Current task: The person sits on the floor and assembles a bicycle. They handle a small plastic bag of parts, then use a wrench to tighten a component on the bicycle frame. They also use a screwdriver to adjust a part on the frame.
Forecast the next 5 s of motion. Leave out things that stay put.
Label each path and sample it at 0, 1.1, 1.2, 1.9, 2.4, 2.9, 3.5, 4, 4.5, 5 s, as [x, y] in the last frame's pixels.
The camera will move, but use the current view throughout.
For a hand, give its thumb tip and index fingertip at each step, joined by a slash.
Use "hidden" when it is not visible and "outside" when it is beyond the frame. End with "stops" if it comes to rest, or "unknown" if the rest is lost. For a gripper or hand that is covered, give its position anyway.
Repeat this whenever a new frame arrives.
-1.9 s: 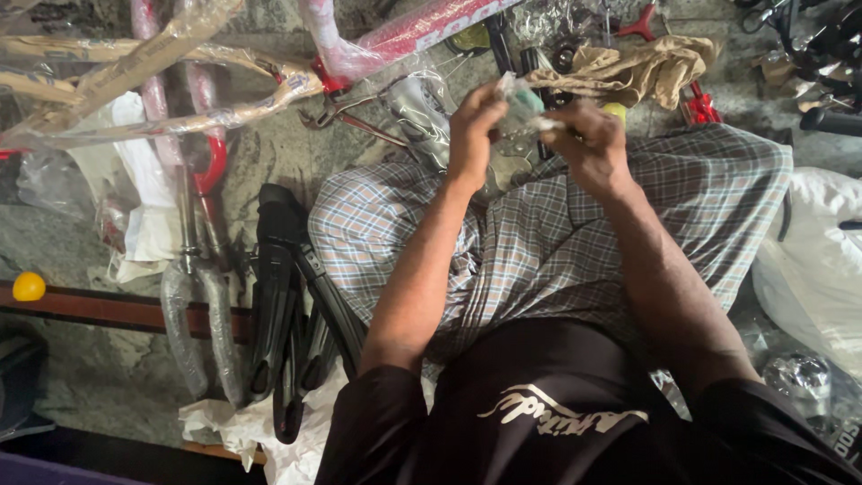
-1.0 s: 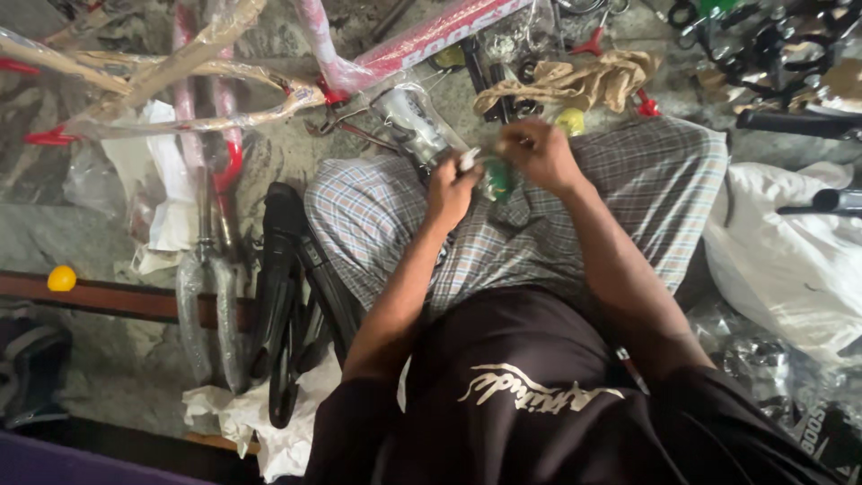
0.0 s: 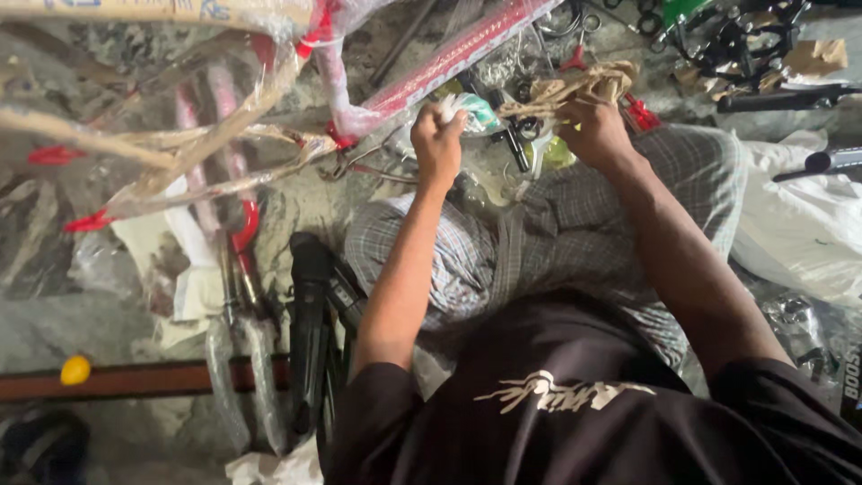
small clear plastic parts bag: [471, 113] [481, 82] [484, 82] [481, 90] [485, 91] [472, 89] [483, 106] [479, 112] [478, 117] [490, 115]
green packet: [474, 112] [485, 80] [489, 79] [484, 89] hidden hidden hidden hidden [487, 119] [483, 123]
crumpled tan rag: [572, 92] [536, 95] stops
red-handled screwdriver: [641, 115] hidden hidden hidden [605, 120] [589, 130] [639, 92] stops
left hand: [463, 112]/[451, 120] [462, 82]/[460, 79] [464, 81]/[463, 82] [471, 80]/[472, 79] [484, 95]/[481, 84] [475, 100]/[478, 100] [476, 106]/[480, 107] [477, 102]/[477, 106] [457, 96]/[463, 108] [484, 102]/[482, 103]
right hand: [565, 127]/[563, 116] [637, 73]/[657, 68] [635, 77]/[655, 75] [577, 62]/[576, 64] [507, 93]/[504, 87] [507, 98]/[501, 95] [489, 132]/[485, 113] [488, 134]/[483, 130] [492, 179]/[484, 171] [491, 142]/[486, 117]

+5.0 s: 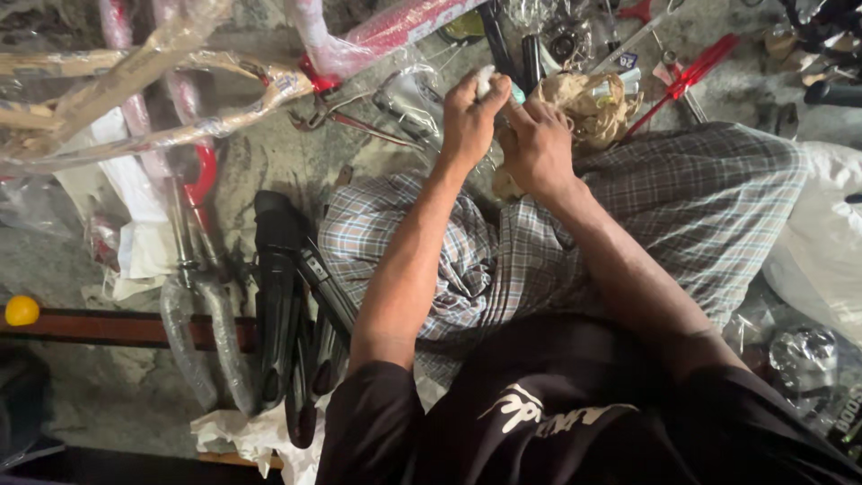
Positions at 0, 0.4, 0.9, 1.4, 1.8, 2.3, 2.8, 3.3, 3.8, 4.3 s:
small clear plastic parts bag: [509, 94] [502, 93] [483, 113] [507, 108] [597, 49] [639, 49] [636, 56] [649, 55] [695, 64] [653, 79]
green packet: [497, 102] [492, 107] [486, 114] [517, 115] [572, 84] [649, 41] [640, 63] [654, 58] [696, 65] [660, 84]
left hand: [503, 78]/[501, 75] [501, 77]/[497, 81] [460, 71]/[462, 92] [493, 67]/[496, 75] [587, 46]/[603, 36] [615, 54]/[598, 50] [643, 58]/[624, 64] [627, 79]/[622, 73] [625, 115]/[644, 91] [569, 120]/[568, 118]
right hand: [506, 128]/[503, 98] [494, 133]/[506, 127] [482, 162]/[495, 168] [540, 108]/[553, 86] [620, 32]/[590, 30] [669, 38]/[651, 28] [672, 43]/[648, 30] [697, 41]/[664, 24] [734, 63]/[710, 33] [683, 61]/[658, 51]

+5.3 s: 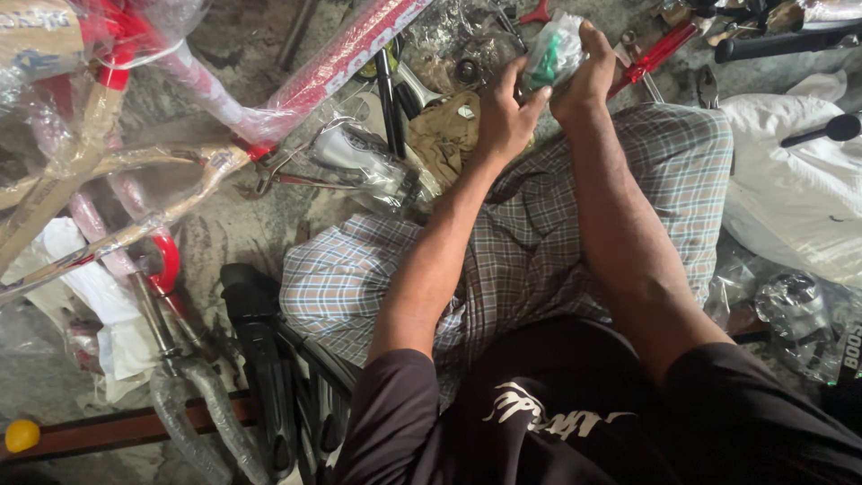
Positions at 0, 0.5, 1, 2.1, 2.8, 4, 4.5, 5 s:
small clear plastic parts bag: [554, 54] [547, 58] [543, 63] [570, 42] [543, 40] [513, 40] hidden hidden
green packet: [547, 63] [541, 73] [535, 80] stops
left hand: [546, 91]/[531, 61] [529, 77]/[529, 68] [519, 75]/[524, 62] [515, 60]/[516, 57] [530, 69]/[532, 74] [506, 57]/[516, 52] [485, 47]/[496, 46] [524, 93]/[537, 65]
right hand: [590, 27]/[572, 26] [573, 35]/[566, 29] [566, 73]/[562, 31] [622, 19]/[612, 46] [564, 61]/[565, 26] [567, 59]/[565, 37] outside/[728, 5] [585, 59]/[568, 45]

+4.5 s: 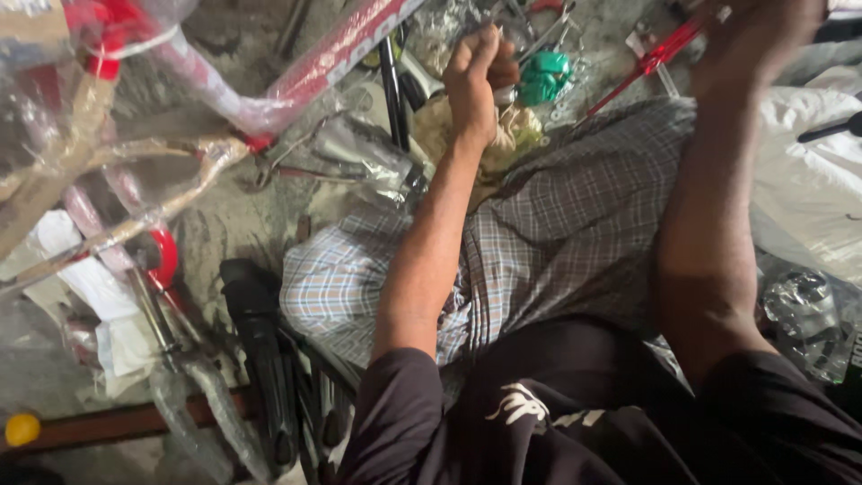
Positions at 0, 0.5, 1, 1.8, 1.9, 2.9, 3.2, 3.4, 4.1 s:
silver water bottle: [366, 158] [366, 158] [366, 158] [366, 158] [350, 155] [364, 73] [409, 32] [436, 23] [420, 135]
clear plastic bottle wrapper: [364, 152] [364, 152] [364, 152] [364, 152] [354, 161] [387, 67] [415, 28] [431, 28] [226, 189]
black bottle cage: hidden hidden hidden hidden hidden [370, 58] [381, 73] [388, 84] [418, 126]
left hand: [489, 36]/[500, 35] [528, 85]/[542, 55] [540, 79]/[538, 71] [342, 110]/[309, 92] [336, 123]/[279, 118] [313, 86]/[292, 86] [359, 90]/[348, 74] [411, 74]/[396, 60] [220, 219]/[206, 217]
right hand: outside [590, 50]/[573, 35] [579, 49]/[580, 46] [498, 92]/[498, 84] [486, 100]/[488, 91] [470, 76]/[454, 95] [504, 43]/[454, 76] [492, 38]/[474, 62] [469, 77]/[465, 39]

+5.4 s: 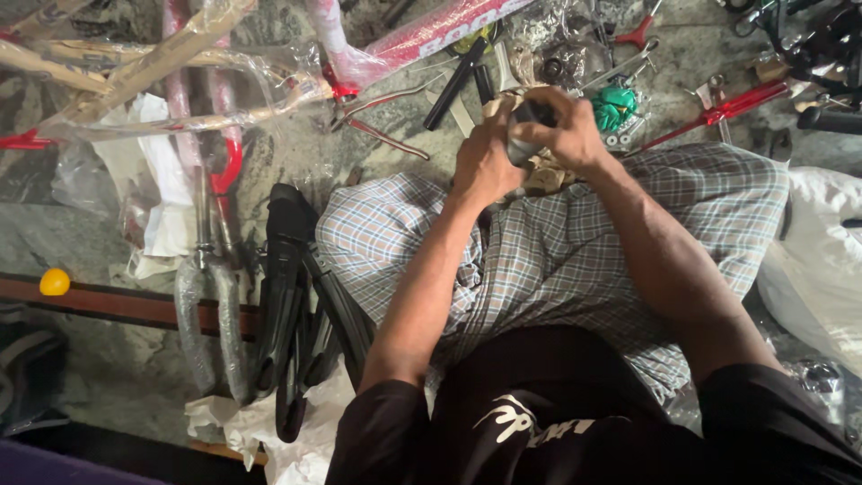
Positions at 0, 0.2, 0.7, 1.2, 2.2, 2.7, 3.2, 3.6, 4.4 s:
silver water bottle: [528, 132] [552, 115] [479, 105] [410, 140] stops
black bottle cage: [519, 145] [520, 142] [515, 140] [515, 127] [515, 128] [535, 107] [487, 102] [483, 110] [508, 88]
left hand: [534, 160]/[511, 95] [532, 161]/[517, 97] [537, 173]/[532, 147] [493, 112]/[498, 89] [511, 127]/[516, 93] [523, 116]/[539, 99] [507, 89]/[493, 61] [389, 29]/outside [395, 41]/[381, 4]
right hand: [522, 131]/[528, 98] [580, 87]/[579, 67] [531, 80]/[523, 76] [587, 77]/[576, 72] [518, 128]/[513, 117] [532, 107]/[537, 87] [518, 81]/[517, 74] [513, 88]/[507, 71] [519, 74]/[511, 75]

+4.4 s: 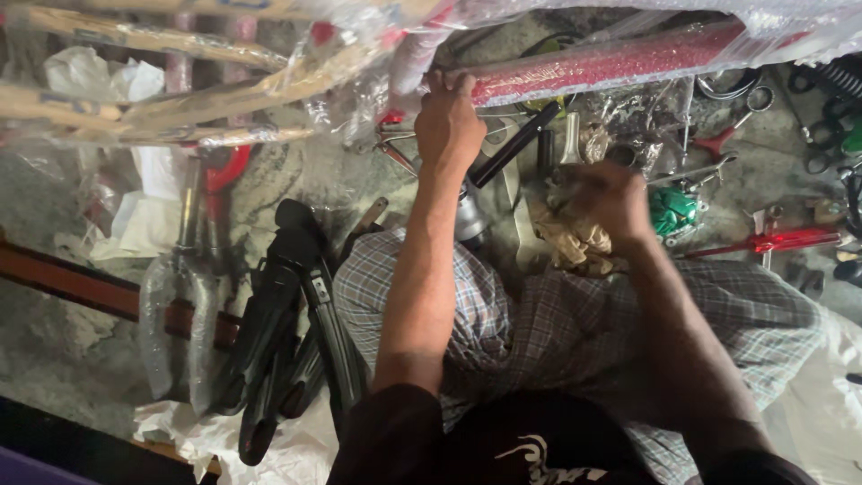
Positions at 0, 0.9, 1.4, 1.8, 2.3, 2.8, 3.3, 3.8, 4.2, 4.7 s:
black bottle cage: [566, 191] [487, 56] [473, 60] [465, 70] stops
left hand: [468, 111]/[467, 74] [460, 84]/[468, 65] [453, 85]/[456, 76] [452, 79]/[455, 82] [456, 94]/[452, 93] [459, 82]/[465, 83] [455, 85]/[459, 84] [461, 86]/[462, 90] stops
right hand: [578, 180]/[569, 177] [519, 83]/[521, 88] [511, 69]/[510, 62] [503, 75]/[505, 81] [507, 72]/[507, 64] [505, 89]/[498, 83] [510, 86]/[502, 80] [506, 86]/[504, 81] [509, 82]/[504, 74] [508, 96]/[498, 85]

